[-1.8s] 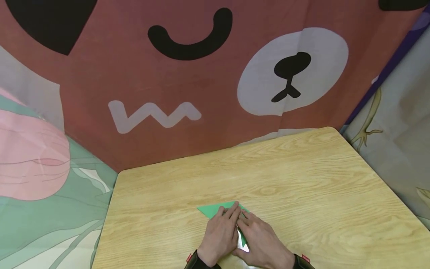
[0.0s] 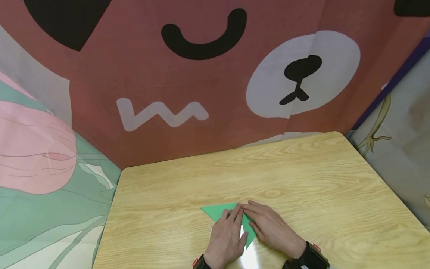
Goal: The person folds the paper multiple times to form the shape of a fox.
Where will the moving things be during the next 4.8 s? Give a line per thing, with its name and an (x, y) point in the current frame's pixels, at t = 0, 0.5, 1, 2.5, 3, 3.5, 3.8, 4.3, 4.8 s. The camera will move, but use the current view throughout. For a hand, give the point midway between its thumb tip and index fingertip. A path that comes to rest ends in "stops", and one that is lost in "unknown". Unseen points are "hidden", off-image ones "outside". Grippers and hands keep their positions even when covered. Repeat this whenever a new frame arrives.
left hand: (247, 222) (247, 222) (247, 222) (247, 222) (247, 223) (247, 223) (248, 223) (242, 220) (226, 211)
right hand: (248, 217) (250, 220) (252, 223) (260, 232) (265, 235) (271, 236) (257, 225) (243, 221) (244, 222)

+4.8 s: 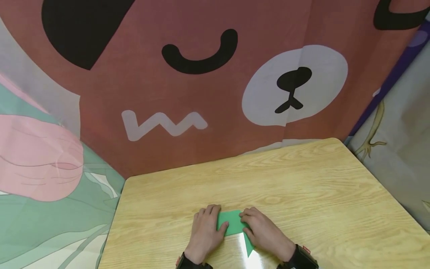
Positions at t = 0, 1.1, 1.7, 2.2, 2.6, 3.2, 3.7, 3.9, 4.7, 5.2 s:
green origami paper: (234, 223) (234, 224) (236, 225) (240, 226) (242, 227) (242, 227) (242, 231) stops
left hand: (226, 216) (223, 218) (231, 231) (241, 238) (245, 239) (244, 243) (245, 253) stops

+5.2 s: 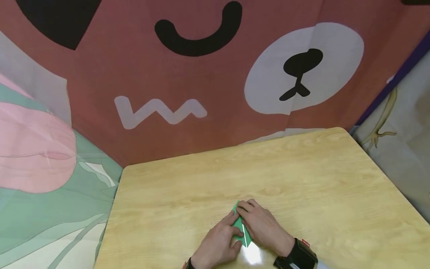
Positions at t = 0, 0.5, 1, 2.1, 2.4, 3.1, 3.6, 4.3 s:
left hand: (244, 242) (238, 213) (238, 209) (238, 210) (238, 211) (235, 215) stops

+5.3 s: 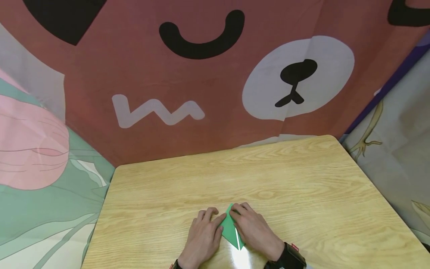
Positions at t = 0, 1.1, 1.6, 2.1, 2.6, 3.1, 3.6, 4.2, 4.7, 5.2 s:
green origami paper: (233, 227) (233, 227) (233, 227) (234, 227) (233, 227) (234, 226) (235, 226) (234, 220) (231, 217) (231, 216)
left hand: (226, 221) (223, 226) (222, 228) (220, 232) (217, 236) (223, 232) (228, 225) (227, 216) (224, 207) (223, 207)
right hand: (233, 219) (233, 219) (233, 219) (233, 219) (233, 220) (236, 218) (240, 217) (237, 221) (243, 221) (247, 217)

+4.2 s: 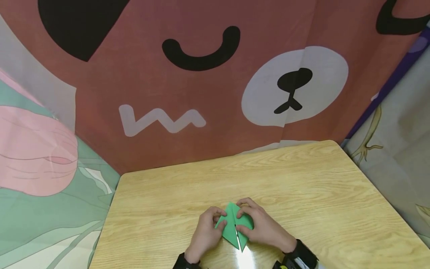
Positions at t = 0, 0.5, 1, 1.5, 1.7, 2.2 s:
green origami paper: (235, 225) (233, 222) (232, 220) (235, 213) stops
left hand: (229, 221) (225, 212) (224, 211) (225, 215) (225, 216) (225, 209)
right hand: (238, 226) (245, 226) (248, 221) (251, 213) (249, 212) (247, 204)

